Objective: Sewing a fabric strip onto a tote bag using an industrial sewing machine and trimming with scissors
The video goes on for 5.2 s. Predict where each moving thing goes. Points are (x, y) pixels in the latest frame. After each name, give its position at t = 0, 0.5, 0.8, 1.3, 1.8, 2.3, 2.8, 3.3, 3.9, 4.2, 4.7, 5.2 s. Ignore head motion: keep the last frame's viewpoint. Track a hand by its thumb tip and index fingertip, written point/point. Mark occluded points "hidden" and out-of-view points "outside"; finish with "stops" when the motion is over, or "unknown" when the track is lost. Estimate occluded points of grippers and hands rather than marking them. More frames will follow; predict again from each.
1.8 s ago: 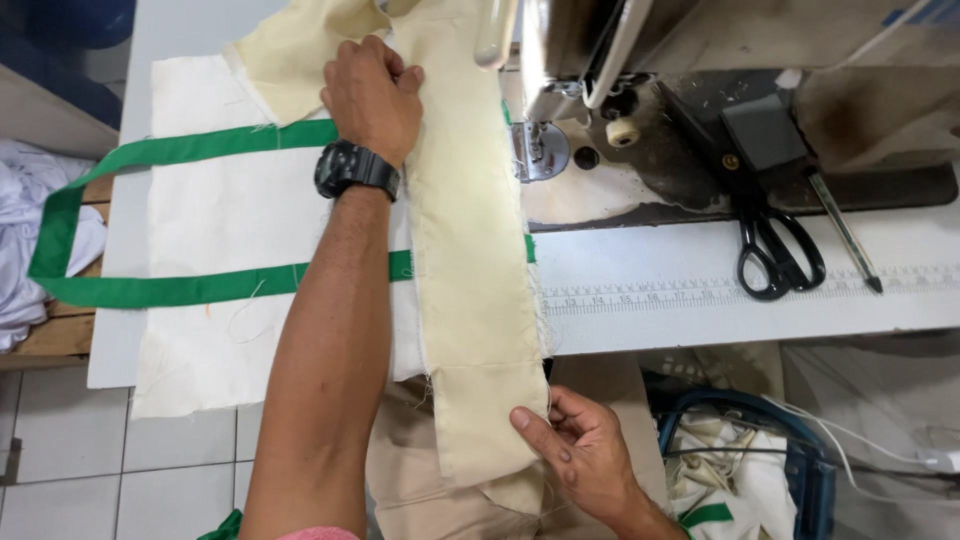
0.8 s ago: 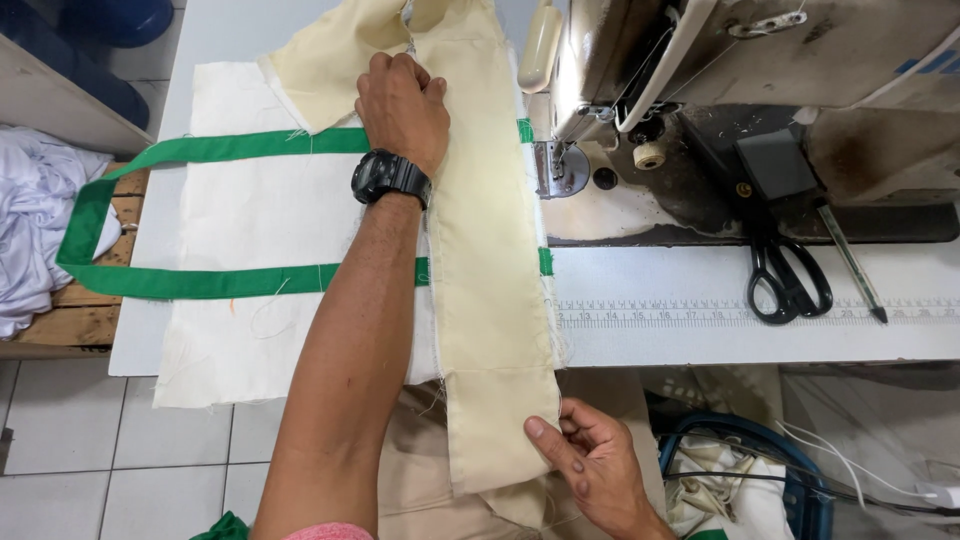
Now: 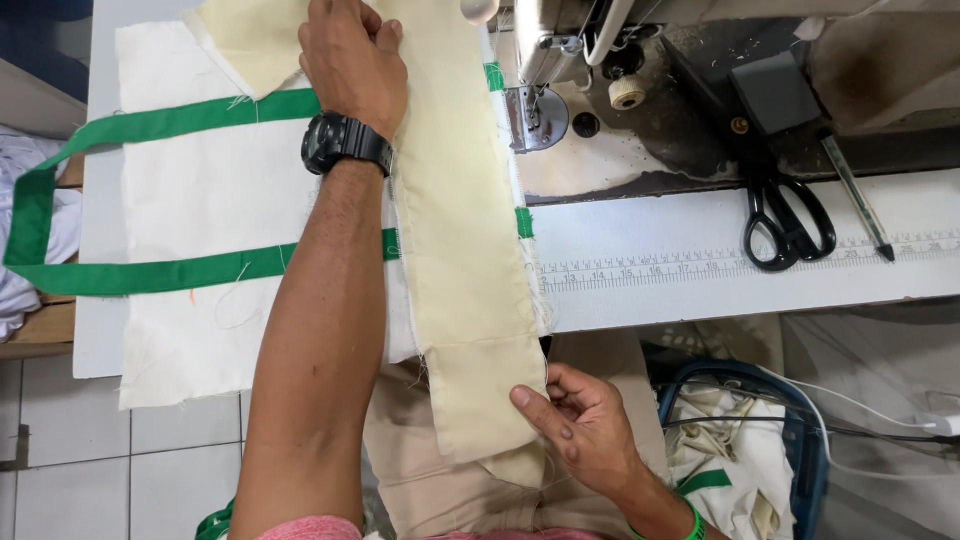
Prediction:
cream fabric strip: (454, 187) (454, 186) (455, 185) (459, 185) (462, 183) (461, 184) (460, 184) (461, 183) (461, 182) (460, 186) (450, 172) (446, 151)
left hand: (388, 27)/(376, 31) (387, 27)/(376, 34) (388, 26)/(375, 33) (391, 26)/(378, 35) (390, 27)/(376, 36) (391, 29)/(377, 36) (389, 27)/(377, 33) (390, 26)/(377, 32) (390, 25)/(376, 33) (385, 16)/(372, 28) outside outside
right hand: (516, 393)/(538, 416) (522, 389)/(520, 371) (524, 376)/(539, 357) (511, 394)/(542, 354) (549, 368)/(568, 340) (531, 359)/(527, 332) (552, 354)/(549, 354) (546, 350)/(545, 358) (552, 347)/(542, 312) (542, 347)/(543, 319) (509, 325)/(540, 343) (518, 306)/(548, 334)

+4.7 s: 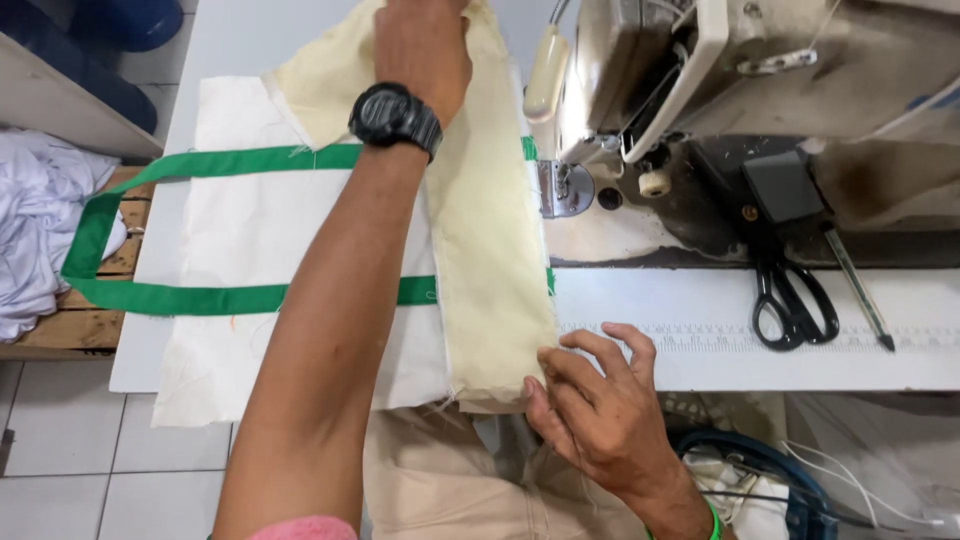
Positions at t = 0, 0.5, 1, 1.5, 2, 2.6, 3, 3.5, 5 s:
cream fabric strip: (485, 233) (482, 213) (482, 215) (487, 211) (491, 211) (489, 205) (484, 200) stops
left hand: (457, 17)/outside (469, 36)/(471, 37) (454, 32)/(460, 21) (460, 105)/(447, 107) (470, 113)/(468, 98) (449, 66)/(478, 64) (492, 34)/(492, 36) (494, 55)/(495, 50) (459, 65)/(489, 56)
right hand: (529, 380)/(557, 400) (539, 363)/(564, 392) (540, 363)/(565, 390) (539, 362)/(563, 386) (536, 362)/(558, 379) (531, 362)/(554, 379) stops

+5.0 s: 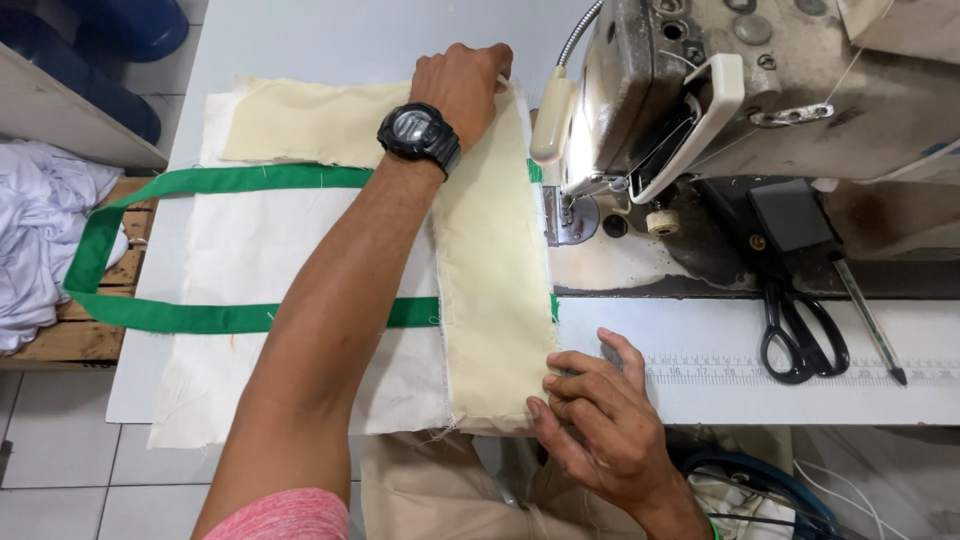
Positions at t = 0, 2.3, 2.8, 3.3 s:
left hand: (464, 89)/(495, 80) (472, 102)/(473, 78) unknown
right hand: (532, 404)/(555, 417) (543, 470)/(553, 480) (543, 470)/(553, 483) (539, 471)/(556, 497)

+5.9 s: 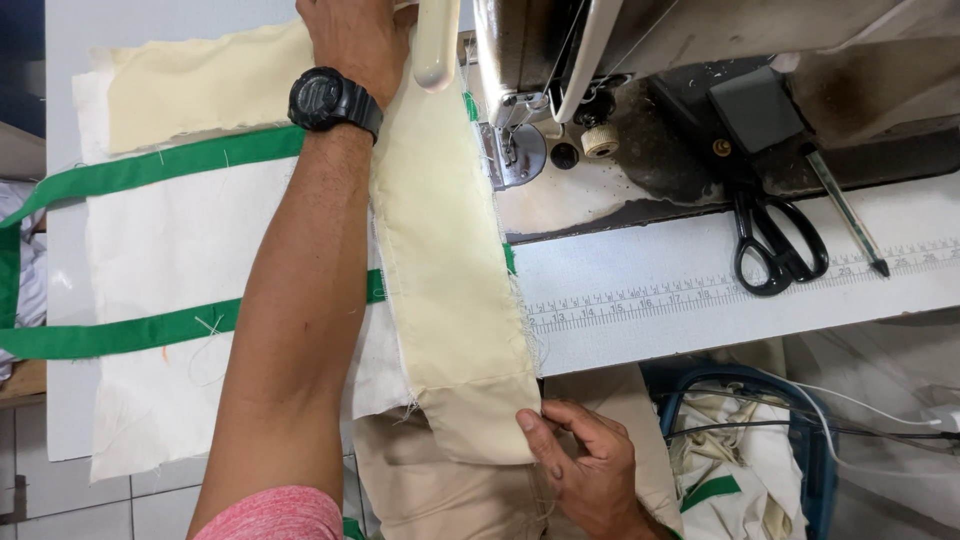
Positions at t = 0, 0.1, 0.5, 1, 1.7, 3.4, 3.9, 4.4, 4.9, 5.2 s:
cream fabric strip: (435, 198) (434, 195) (435, 199) (436, 206) (436, 206) (217, 301) (364, 447) (575, 406) (616, 377) (784, 319)
right hand: (523, 420)/(533, 419) (522, 423)/(533, 416) (541, 423)/(558, 398) (567, 431)/(572, 414) (558, 489)/(560, 479) (494, 410)/(537, 336) outside outside (793, 459)/(786, 439) (857, 385)/(837, 386)

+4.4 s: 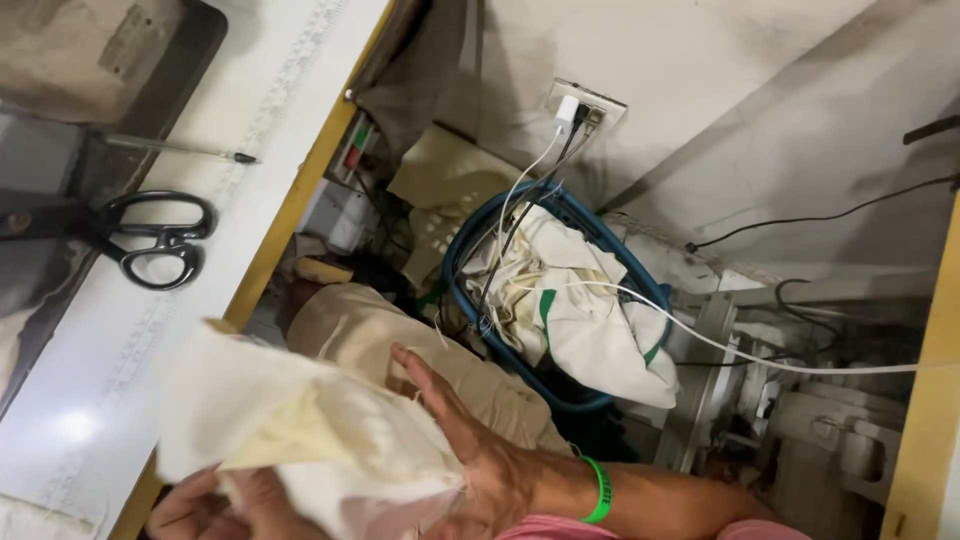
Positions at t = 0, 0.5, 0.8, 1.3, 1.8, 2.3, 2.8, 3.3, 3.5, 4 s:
cream fabric strip: (307, 435) (420, 325) (488, 151) (456, 176) stops
cream fabric strip: hidden hidden hidden hidden hidden (558, 243) (618, 181) (477, 438) outside outside
right hand: (429, 534)/(417, 356) (444, 301)/(443, 285) (477, 184)/(490, 187) (602, 302)/(618, 286) (587, 295)/(616, 297) (593, 263)/(598, 249) (646, 194)/(660, 174) outside/(538, 522) outside (354, 483)/(370, 471)

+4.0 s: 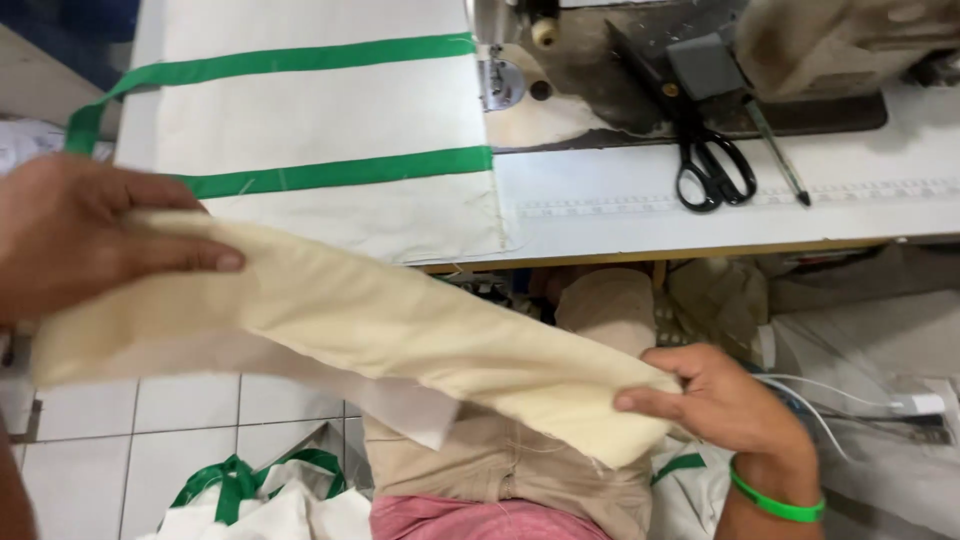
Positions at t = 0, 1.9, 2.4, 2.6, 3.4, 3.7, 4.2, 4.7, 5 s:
cream fabric strip: (353, 315) (389, 145) stops
black tailor scissors: (687, 120) (687, 120) (689, 114) (691, 116) (542, 383) (528, 341) (614, 318) (634, 200) (641, 112)
left hand: (237, 264)/(205, 239) (433, 178)/(449, 152) (451, 210)/(441, 212) (451, 231)/(436, 237) (448, 240)/(444, 240) (452, 252)/(450, 253) (389, 372)/(379, 384) (322, 382)/(307, 362) (331, 160)/(316, 119)
right hand: (617, 398)/(627, 405) (602, 411)/(599, 393) (700, 193)/(714, 155) (705, 184)/(720, 146) (609, 421)/(566, 419) (583, 374)/(534, 369) (655, 378)/(635, 348) (648, 289)/(660, 232) (647, 178)/(644, 148)

